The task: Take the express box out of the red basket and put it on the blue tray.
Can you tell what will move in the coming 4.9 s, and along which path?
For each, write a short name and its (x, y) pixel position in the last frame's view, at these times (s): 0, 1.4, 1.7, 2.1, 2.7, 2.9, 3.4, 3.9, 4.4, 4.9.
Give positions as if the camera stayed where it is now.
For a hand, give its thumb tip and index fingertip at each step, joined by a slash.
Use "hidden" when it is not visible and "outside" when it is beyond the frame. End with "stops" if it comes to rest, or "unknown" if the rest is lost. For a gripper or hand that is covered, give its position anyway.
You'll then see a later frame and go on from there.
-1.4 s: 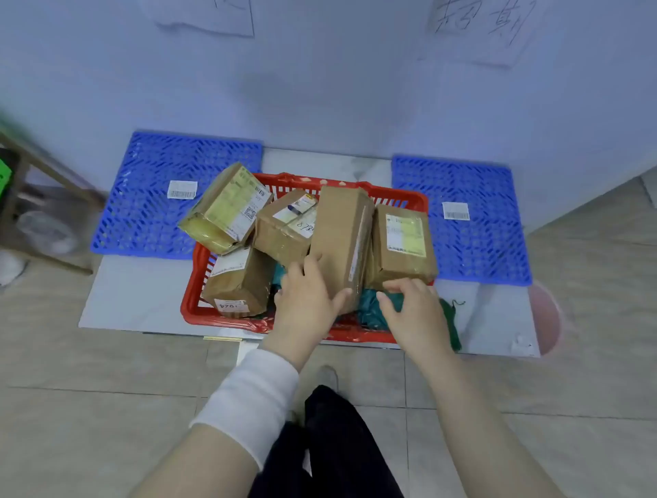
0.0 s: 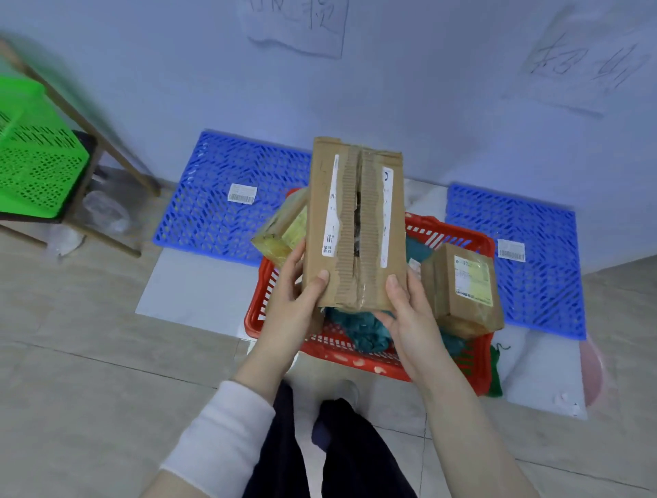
large cardboard box with split taped seam: (355, 226) (180, 139) (172, 143) (194, 150) (203, 142) stops
small cardboard box with long yellow label: (282, 230) (282, 230) (282, 230) (282, 230) (282, 230) (282, 230) (282, 230) (282, 230) (282, 230) (301, 225)
left hand: (325, 271)/(311, 235) (147, 166)/(153, 169) (146, 161)/(150, 166) (175, 165)/(176, 168) (183, 159)/(182, 158) (184, 157)/(174, 159) (179, 157)/(179, 144) (256, 219)/(255, 193) (289, 237)/(280, 210) (292, 231)/(276, 219)
right hand: (383, 277)/(385, 252) (179, 169)/(211, 157) (181, 165)/(206, 157) (199, 168)/(216, 158) (205, 166)/(226, 154) (206, 163)/(229, 156) (199, 158)/(220, 137) (280, 225)/(303, 201) (301, 254)/(325, 245) (304, 256)/(314, 258)

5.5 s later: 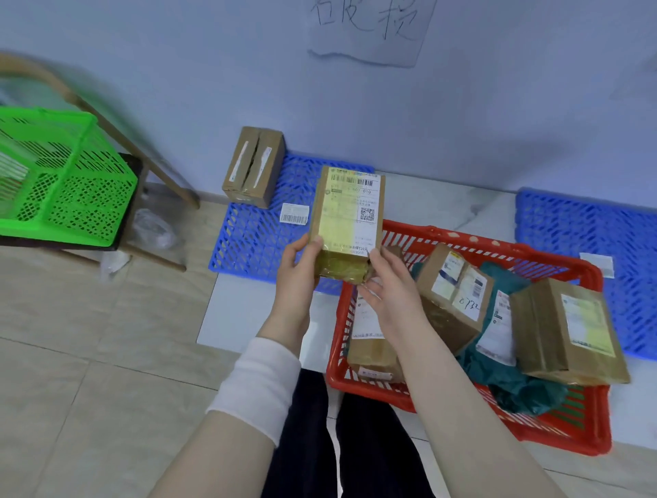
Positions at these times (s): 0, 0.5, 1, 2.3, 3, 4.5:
small cardboard box with long yellow label: (348, 222) (269, 210) (236, 226) stops
cardboard box with square yellow label: (568, 332) (568, 332) (568, 332) (568, 332) (568, 332) (464, 234)
left hand: (320, 240)/(317, 237) (238, 221)/(242, 219) (216, 239)/(219, 238) (319, 264)/(322, 235) (538, 359)/(535, 322) (429, 268)/(423, 253)
right hand: (369, 250)/(370, 242) (273, 235)/(281, 229) (239, 244)/(244, 236) (344, 276)/(368, 247) (573, 378)/(608, 367) (505, 287)/(508, 288)

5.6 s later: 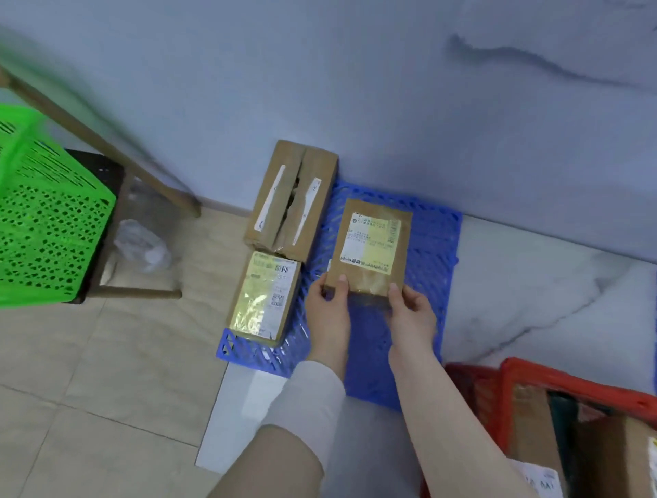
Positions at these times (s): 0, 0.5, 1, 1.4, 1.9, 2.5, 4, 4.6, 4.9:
cardboard box with square yellow label: (371, 249) (359, 209) (358, 197) stops
cardboard box marked 8732: (618, 457) (618, 457) (618, 457) (618, 457) (618, 457) (611, 474) (365, 359) (341, 291) (340, 282)
left hand: (343, 274)/(336, 271) (338, 235)/(341, 243) (346, 232)/(343, 243) (388, 351)/(377, 318) outside outside/(590, 490) (304, 424)/(330, 416) (317, 329)/(321, 321) (320, 321)/(325, 314)
right hand: (391, 284)/(394, 284) (375, 237)/(381, 237) (371, 240)/(387, 239) (428, 378)/(444, 344) outside outside (383, 420)/(408, 397) (357, 327)/(367, 311) (358, 314)/(370, 293)

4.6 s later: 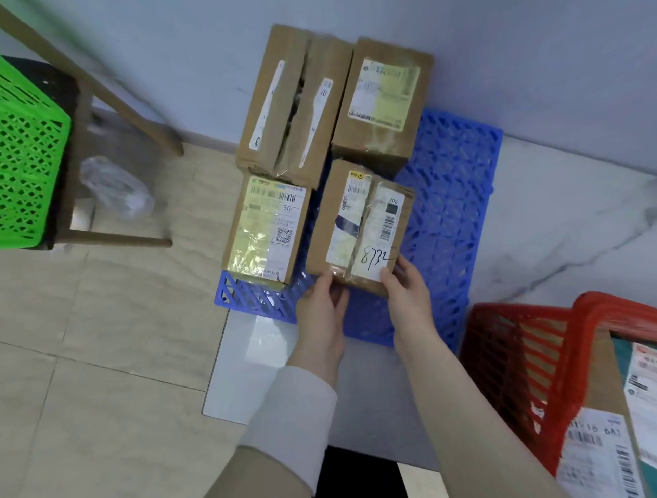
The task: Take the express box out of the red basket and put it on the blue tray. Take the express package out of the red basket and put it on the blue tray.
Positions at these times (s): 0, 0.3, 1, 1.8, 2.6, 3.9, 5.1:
long cardboard box with white label: (595, 431) (595, 431) (595, 431) (595, 473) outside (441, 227) (438, 162)
left hand: (334, 270)/(337, 261) (337, 261)/(342, 254) (609, 464)/(578, 404) outside outside (430, 289)/(412, 259) (560, 394)/(542, 349)
right hand: (380, 267)/(391, 249) (381, 252)/(395, 227) outside outside outside (470, 291)/(471, 269) outside

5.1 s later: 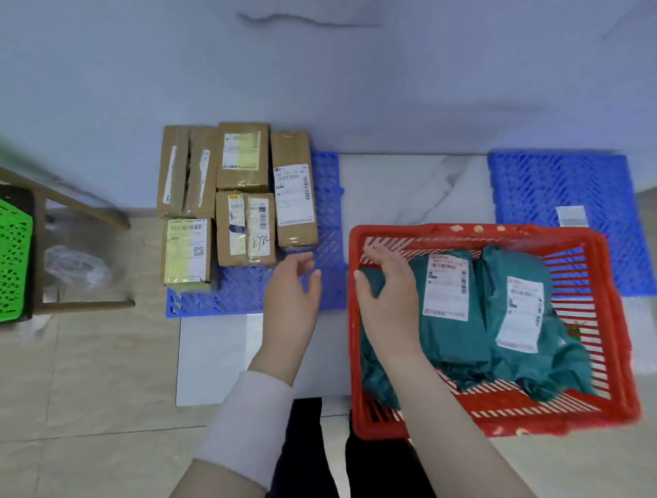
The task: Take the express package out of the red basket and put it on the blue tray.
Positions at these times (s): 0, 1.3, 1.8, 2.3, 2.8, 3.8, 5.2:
flat teal mailer package: (521, 316) (504, 300) (564, 322) outside (630, 202) (616, 186) (616, 186)
left hand: (315, 269)/(311, 254) (511, 315)/(483, 310) (589, 332)/(573, 325) outside (640, 210)/(619, 201) outside (434, 319)/(404, 315)
right hand: (358, 272)/(364, 249) (514, 319)/(516, 321) (630, 346)/(604, 327) outside outside outside (454, 325)/(458, 319)

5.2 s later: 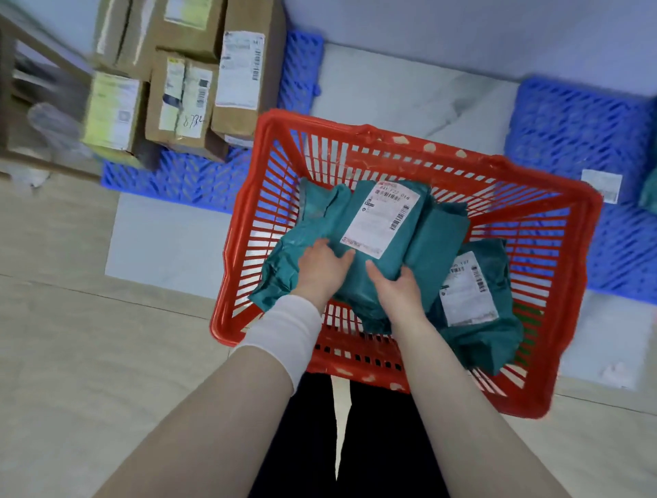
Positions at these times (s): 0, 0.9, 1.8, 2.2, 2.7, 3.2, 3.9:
thick teal mailer package: (378, 241) (622, 292) outside (642, 138) (631, 137) stops
left hand: (352, 250)/(327, 240) (614, 322)/(563, 299) outside (625, 155)/(605, 140) (656, 153)/(629, 140) outside/(640, 202) (538, 282)/(525, 245)
right hand: (368, 260)/(384, 259) outside outside (653, 164)/outside outside outside (552, 299)/(567, 269)

